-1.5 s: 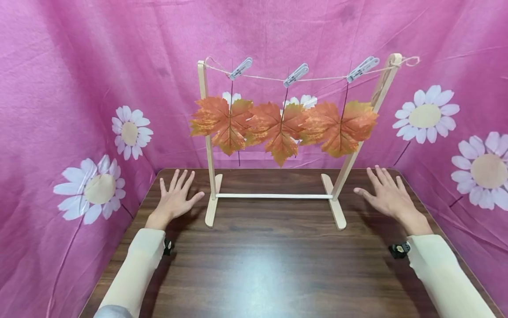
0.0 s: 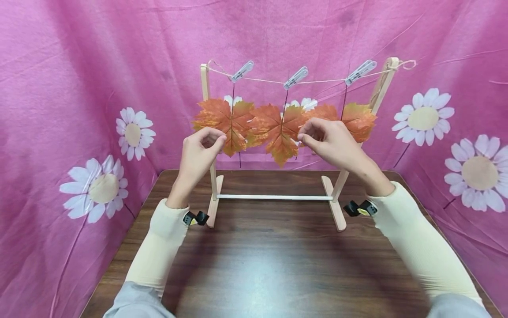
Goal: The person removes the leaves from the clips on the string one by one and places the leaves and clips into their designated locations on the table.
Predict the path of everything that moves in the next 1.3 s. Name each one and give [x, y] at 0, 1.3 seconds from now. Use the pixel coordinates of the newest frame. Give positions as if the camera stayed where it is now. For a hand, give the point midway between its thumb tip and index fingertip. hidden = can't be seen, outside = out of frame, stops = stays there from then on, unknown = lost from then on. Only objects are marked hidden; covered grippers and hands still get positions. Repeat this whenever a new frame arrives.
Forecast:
left hand: [229, 136] [231, 84]
right hand: [306, 137] [259, 57]

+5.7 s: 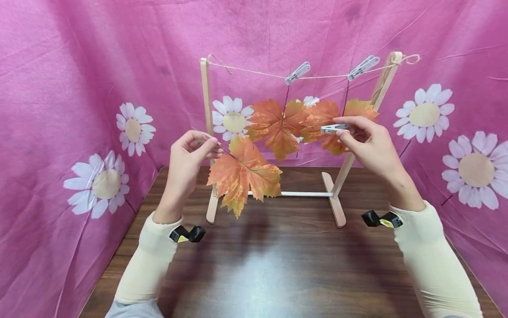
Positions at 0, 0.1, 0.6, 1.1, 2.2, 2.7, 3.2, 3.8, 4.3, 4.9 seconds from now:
orange maple leaf: [244, 174] [247, 175] [261, 192] [272, 200] [271, 225] [269, 229] stops
gray clothespin: [334, 129] [338, 132] [357, 152] [366, 160] [363, 185] [360, 188] stops
left hand: [217, 139] [218, 143] [232, 167] [241, 185] [241, 217] [241, 228] [243, 232] [242, 228] [240, 219] [241, 205]
right hand: [343, 127] [347, 132] [366, 152] [376, 161] [370, 186] [367, 190] [368, 192] [369, 190] [373, 185] [367, 174]

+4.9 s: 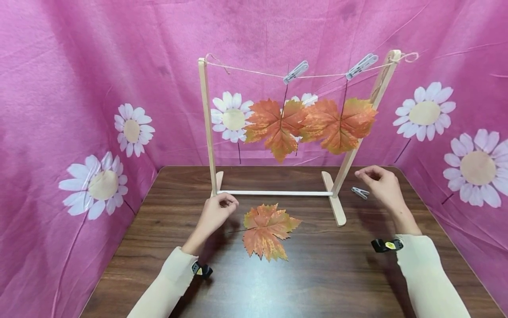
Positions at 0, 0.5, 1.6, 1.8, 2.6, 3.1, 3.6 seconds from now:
left hand: [240, 206] [241, 194] [254, 161] [258, 153] [275, 121] [283, 102] [286, 87]
right hand: [367, 174] [356, 169] [333, 143] [331, 137] [317, 106] [315, 82] [311, 62]

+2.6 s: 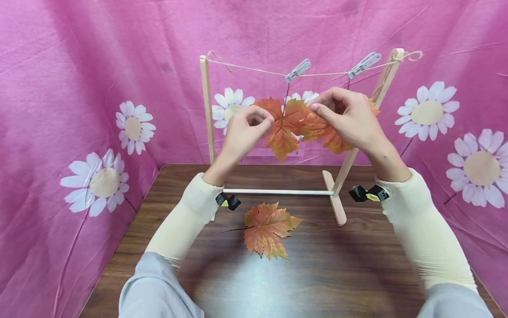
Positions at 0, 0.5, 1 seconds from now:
left hand: [277, 119] [284, 100] [288, 85]
right hand: [319, 105] [317, 80] [313, 59]

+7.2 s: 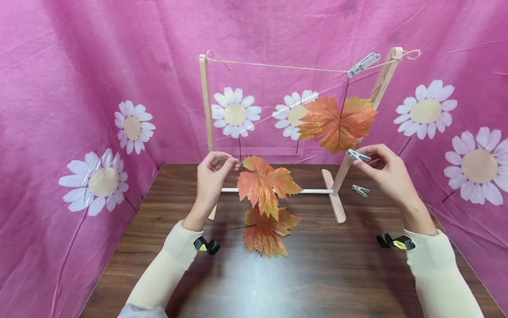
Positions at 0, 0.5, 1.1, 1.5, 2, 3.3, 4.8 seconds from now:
orange maple leaf: [266, 185] [268, 195] [268, 209] [268, 217] [270, 223] stops
gray clothespin: [359, 156] [359, 168] [359, 181] [359, 188] [357, 190] stops
left hand: [237, 159] [237, 174] [241, 192] [241, 201] [237, 217] [238, 225] [251, 183]
right hand: [365, 157] [365, 169] [366, 183] [365, 191] [364, 194] [363, 198] [362, 160]

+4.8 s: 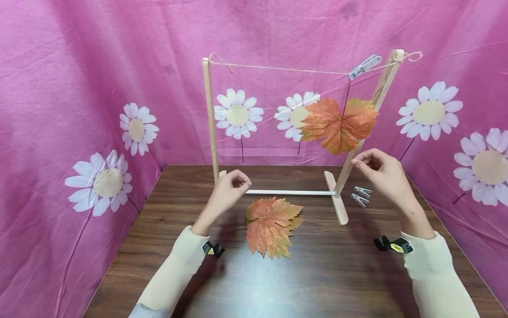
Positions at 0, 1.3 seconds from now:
left hand: [254, 185] [320, 119]
right hand: [364, 162] [378, 89]

